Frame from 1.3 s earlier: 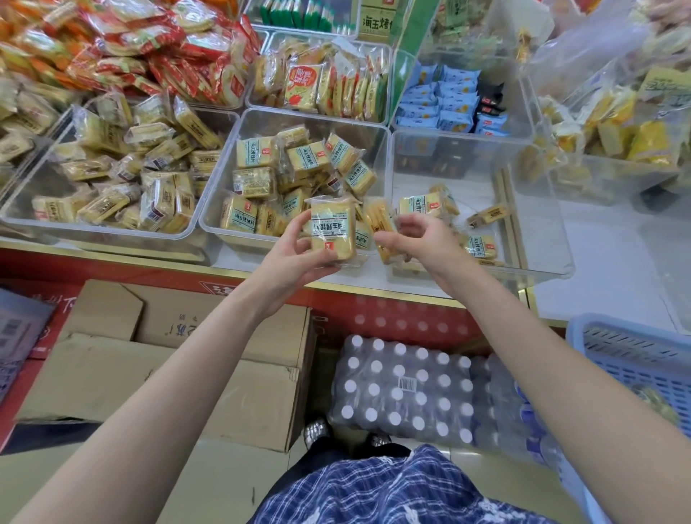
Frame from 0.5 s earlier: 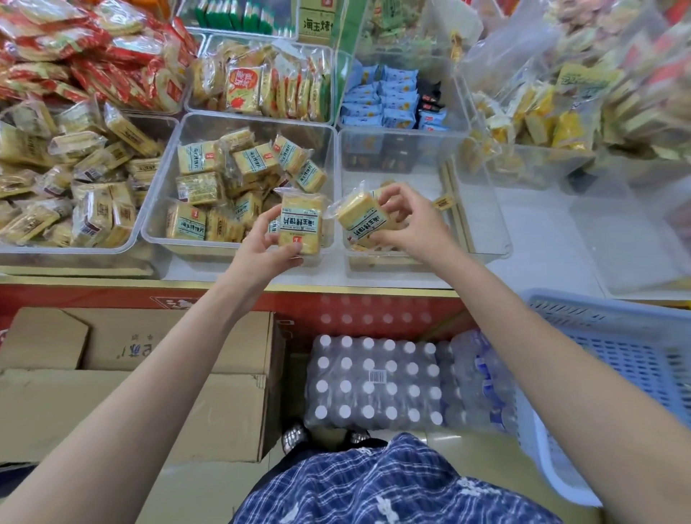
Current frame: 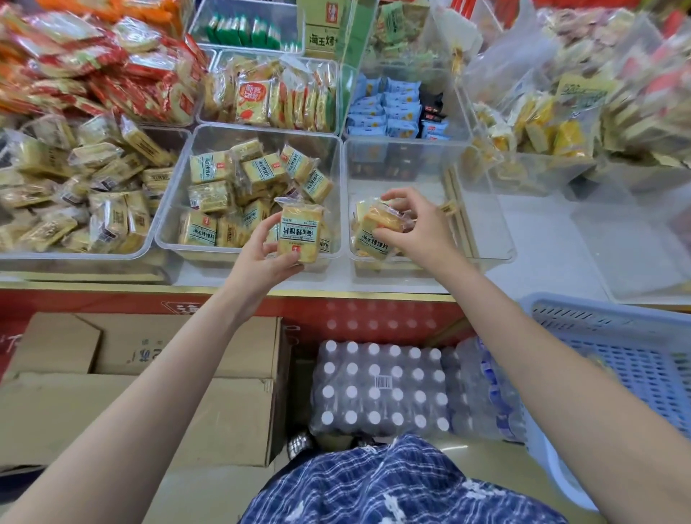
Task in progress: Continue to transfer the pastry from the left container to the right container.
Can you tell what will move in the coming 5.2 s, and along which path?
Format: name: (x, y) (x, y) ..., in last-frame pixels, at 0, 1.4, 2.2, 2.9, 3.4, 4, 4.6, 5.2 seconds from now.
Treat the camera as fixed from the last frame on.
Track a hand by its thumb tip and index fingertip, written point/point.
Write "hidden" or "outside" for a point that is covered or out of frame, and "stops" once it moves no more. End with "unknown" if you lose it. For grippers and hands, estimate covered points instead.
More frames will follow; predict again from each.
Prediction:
wrapped yellow pastry: (299, 231) (342, 233) (370, 206) stops
wrapped yellow pastry: (375, 229) (398, 219) (438, 207) (431, 199) stops
wrapped yellow pastry: hidden hidden hidden (322, 260) (314, 241) (330, 228) (341, 235) (354, 232)
left hand: (299, 256)/(288, 215) (320, 237)/(330, 223) (357, 218)/(363, 191) (252, 235)/(244, 216) (251, 235)/(245, 220) (296, 222)/(298, 217) (307, 235)/(308, 236) (324, 230)/(325, 229)
right hand: (372, 231)/(380, 200) (422, 235)/(434, 229) (448, 225)/(448, 214) (302, 238)/(283, 224) (299, 243)/(298, 224) (339, 224)/(340, 214) (368, 226)/(378, 227) (391, 222)/(392, 221)

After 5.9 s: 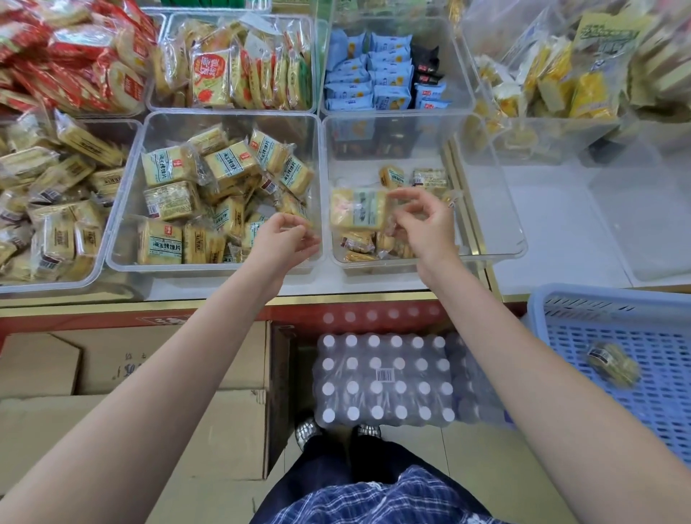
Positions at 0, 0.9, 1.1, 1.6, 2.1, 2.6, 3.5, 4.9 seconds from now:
wrapped yellow pastry: (360, 210) (384, 170) stops
wrapped yellow pastry: (269, 151) (266, 144) (267, 150) (273, 192) (317, 186) (363, 228) (358, 218) (370, 200)
wrapped yellow pastry: (295, 175) (295, 175) (295, 175) (305, 231) (303, 248) (295, 248) (299, 235) (300, 222)
left hand: (302, 230)/(306, 227) (216, 229)/(208, 225) (216, 229)/(207, 227) (218, 230)/(209, 215) (302, 249)/(297, 205) (297, 262)/(276, 194) (295, 245)/(281, 211) (282, 214)/(273, 192)
right hand: (395, 211)/(389, 194) (261, 152)/(277, 132) (259, 166)/(272, 141) (278, 211)/(293, 186) (308, 222)/(317, 210) (360, 230)/(366, 206) (366, 228)/(385, 207) (376, 205)/(369, 169)

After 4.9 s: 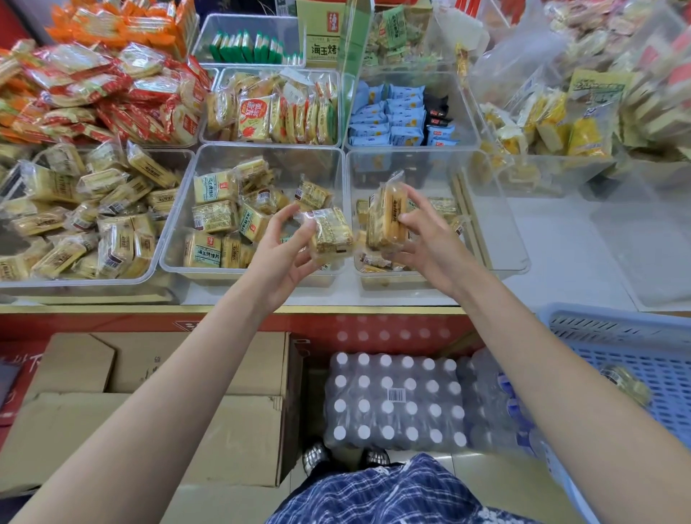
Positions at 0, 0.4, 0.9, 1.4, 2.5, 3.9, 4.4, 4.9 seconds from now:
wrapped yellow pastry: (389, 214) (393, 205) (395, 206) (441, 227) (448, 238) stops
wrapped yellow pastry: (328, 232) (343, 225) (329, 223) (335, 230) hidden hidden hidden hidden
wrapped yellow pastry: hidden hidden hidden hidden (310, 226) (320, 227) (331, 238) (329, 237)
left hand: (315, 222)/(308, 206) (326, 214)/(326, 213) (319, 247)/(325, 197) (346, 239)/(331, 200) (254, 252)/(242, 242) (301, 238)/(296, 216) (298, 236)/(299, 231) (305, 241)/(306, 239)
right hand: (394, 217)/(388, 189) (397, 201)/(398, 202) (390, 243)/(402, 183) (432, 236)/(448, 224) (332, 216)/(325, 198) (337, 234)/(342, 219) (358, 235)/(357, 221) (353, 238)/(362, 237)

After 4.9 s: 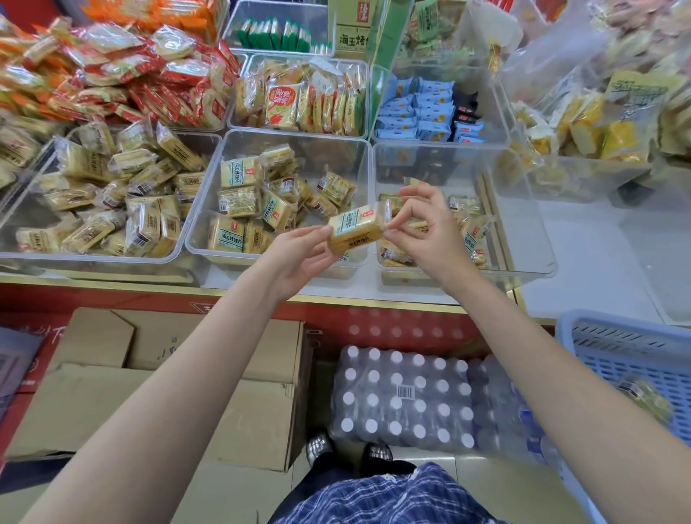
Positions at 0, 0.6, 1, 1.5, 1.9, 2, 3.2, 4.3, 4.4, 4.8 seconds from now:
wrapped yellow pastry: (355, 228) (360, 241) (399, 216) (389, 192) stops
wrapped yellow pastry: (311, 237) (311, 237) (311, 237) (311, 237) (311, 237) (311, 236) (362, 216) (357, 239) (356, 237) (356, 248)
left hand: (333, 230)/(332, 228) (341, 243)/(337, 217) (335, 240)/(328, 221) (285, 229)/(286, 218) (274, 232)/(266, 223) (272, 231)/(267, 222) (337, 228)/(333, 226) (330, 230)/(329, 237) (334, 243)/(328, 227) (335, 249)/(328, 209)
right hand: (382, 230)/(392, 229) (393, 236)/(395, 233) (435, 226)/(435, 223) (426, 212)/(423, 195) (320, 227)/(323, 204) (313, 253)/(314, 221) (387, 227)/(392, 212) (395, 230)/(385, 228) (391, 227)/(383, 225) (378, 251)/(377, 235)

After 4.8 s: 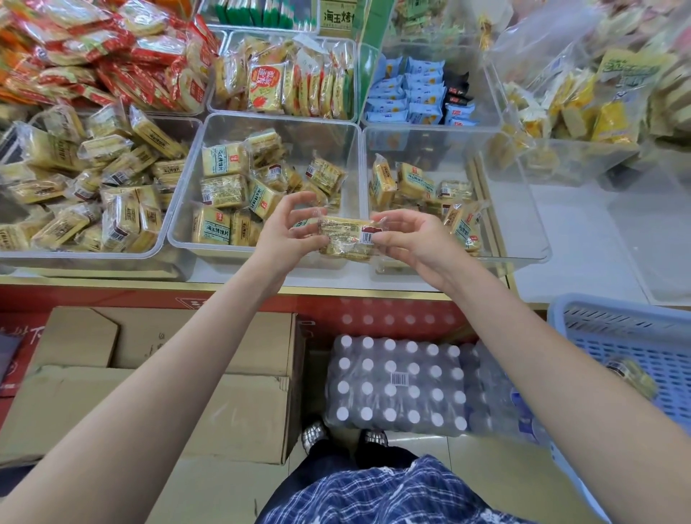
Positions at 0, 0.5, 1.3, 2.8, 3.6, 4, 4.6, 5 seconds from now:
wrapped yellow pastry: (349, 238) (366, 218) (420, 187) stops
wrapped yellow pastry: (265, 199) (265, 199) (265, 199) (376, 230) (364, 221) (403, 197) (398, 200) (398, 200)
left hand: (328, 240)/(319, 198) (326, 240)/(334, 234) (237, 228)/(229, 227) (350, 228)/(347, 227) (330, 224)/(338, 237) (295, 233)/(307, 234) (245, 218)/(239, 224) (247, 217)/(241, 228)
right hand: (373, 241)/(371, 224) (397, 222)/(398, 215) (342, 200)/(339, 191) (405, 228)/(404, 221) (394, 220)/(403, 221) (436, 205)/(435, 205) (333, 215)/(316, 206) (321, 249)/(313, 236)

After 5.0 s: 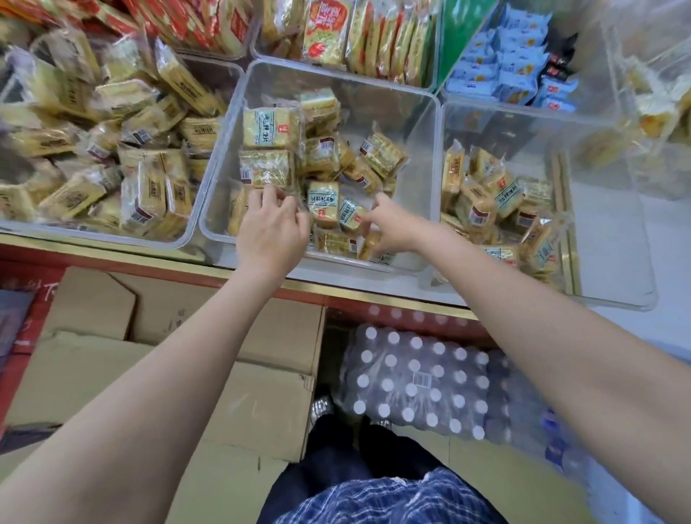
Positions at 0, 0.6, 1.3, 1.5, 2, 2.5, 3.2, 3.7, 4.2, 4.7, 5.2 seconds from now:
wrapped yellow pastry: (375, 244) (392, 224) (414, 227) (411, 224) (478, 217) (463, 219) stops
wrapped yellow pastry: (322, 154) (322, 154) (322, 154) (322, 154) (322, 154) (322, 154) (321, 165) (417, 186) (521, 219) (526, 226) (527, 231)
wrapped yellow pastry: hidden hidden hidden hidden hidden hidden hidden (403, 220) (420, 231) (449, 230) (429, 247)
left hand: (295, 210)/(284, 218) (361, 217)/(362, 205) (376, 234)/(378, 241) (373, 236)/(380, 235) (316, 229)/(326, 220) (276, 217)/(261, 197) (282, 217)/(276, 187) (385, 202)/(382, 175) (404, 228)/(409, 204) (435, 221)/(444, 213) (421, 250)/(445, 197)
right hand: (372, 251)/(363, 233) (415, 226)/(412, 207) (451, 243)/(470, 240) (453, 243)/(472, 239) (506, 252)/(511, 240) (368, 202)/(373, 185) (313, 172)/(336, 145) (428, 210)/(433, 193) (529, 226)/(537, 223) (513, 251)/(529, 228) (520, 247)/(532, 243)

